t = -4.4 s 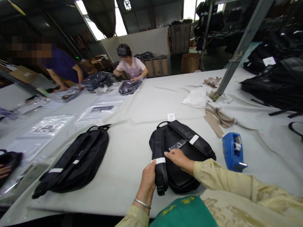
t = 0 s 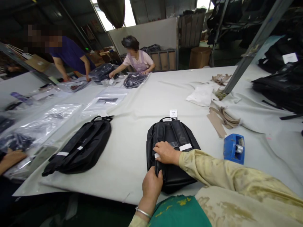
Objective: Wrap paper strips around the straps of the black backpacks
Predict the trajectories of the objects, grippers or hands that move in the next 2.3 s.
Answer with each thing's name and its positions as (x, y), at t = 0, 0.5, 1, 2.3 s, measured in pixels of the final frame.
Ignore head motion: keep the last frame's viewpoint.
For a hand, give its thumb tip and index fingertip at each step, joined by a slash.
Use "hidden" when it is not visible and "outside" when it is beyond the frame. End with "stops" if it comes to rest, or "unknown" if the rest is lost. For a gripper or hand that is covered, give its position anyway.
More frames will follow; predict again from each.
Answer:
left hand: (159, 171)/(158, 172) (159, 171)/(159, 170) (159, 171)/(159, 173) (172, 144)/(169, 141)
right hand: (157, 159)/(156, 151) (158, 157)/(155, 153) (161, 160)/(152, 158) (197, 153)/(197, 151)

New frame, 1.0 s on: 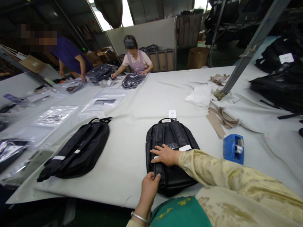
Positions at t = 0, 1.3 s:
left hand: (159, 174)/(159, 175) (172, 145)/(169, 143)
right hand: (161, 162)/(152, 161) (197, 155)/(197, 152)

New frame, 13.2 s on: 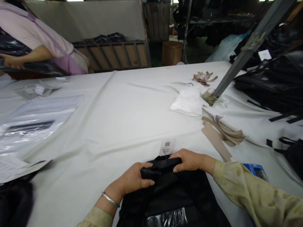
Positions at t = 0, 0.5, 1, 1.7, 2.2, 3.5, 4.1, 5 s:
black backpack: (170, 202) (172, 198) (171, 197) outside (177, 223) outside outside outside
left hand: (153, 182)/(155, 174) (151, 163)/(145, 167) (158, 170)/(154, 156) (168, 174)/(161, 158) outside outside/(213, 226) outside outside
right hand: (176, 172)/(171, 167) (173, 153)/(178, 155) (168, 180)/(161, 163) outside outside (224, 225)/(217, 219) outside outside

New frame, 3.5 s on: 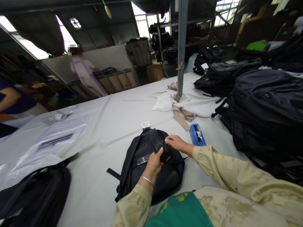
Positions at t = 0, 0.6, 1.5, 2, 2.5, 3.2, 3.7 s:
left hand: (164, 148)/(164, 147) (172, 150)/(172, 152) (165, 143)/(168, 146) (161, 138)/(163, 139) (159, 137)/(161, 139) (152, 130)/(155, 130) (148, 138)/(152, 140)
right hand: (165, 142)/(165, 144) (177, 161)/(178, 163) (174, 158)/(173, 160) (172, 154)/(171, 158) (167, 150)/(167, 153) (169, 153)/(168, 155) (165, 158)/(164, 155)

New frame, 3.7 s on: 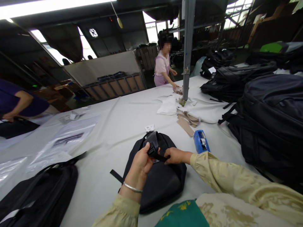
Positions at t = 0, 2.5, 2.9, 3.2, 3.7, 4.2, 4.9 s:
black backpack: (154, 172) hidden (154, 160) (154, 166) (155, 167) (146, 171) (142, 173)
paper strip: hidden hidden (167, 135) (174, 179) (183, 167) (179, 190) (162, 181)

